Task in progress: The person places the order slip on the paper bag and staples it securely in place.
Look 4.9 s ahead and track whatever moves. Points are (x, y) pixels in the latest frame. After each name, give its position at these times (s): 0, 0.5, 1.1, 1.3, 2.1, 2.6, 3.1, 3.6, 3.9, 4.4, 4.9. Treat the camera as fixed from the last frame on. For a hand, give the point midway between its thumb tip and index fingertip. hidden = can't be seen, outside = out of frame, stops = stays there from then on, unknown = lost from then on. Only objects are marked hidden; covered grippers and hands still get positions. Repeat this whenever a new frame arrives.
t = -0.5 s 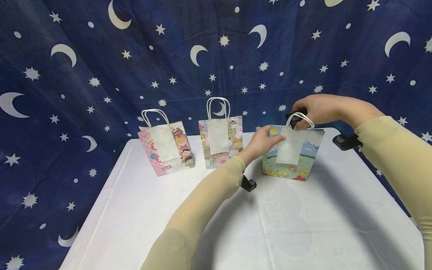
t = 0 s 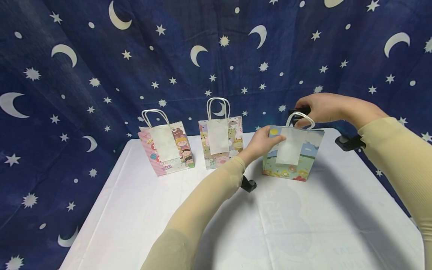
black stapler: (299, 113) (313, 109) (333, 113) (338, 118) (336, 145) (334, 161) (333, 180) (330, 190) (328, 192) (328, 194) hidden
right hand: (296, 119) (308, 115) (329, 118) (333, 123) (331, 149) (327, 164) (323, 176) (320, 181) stops

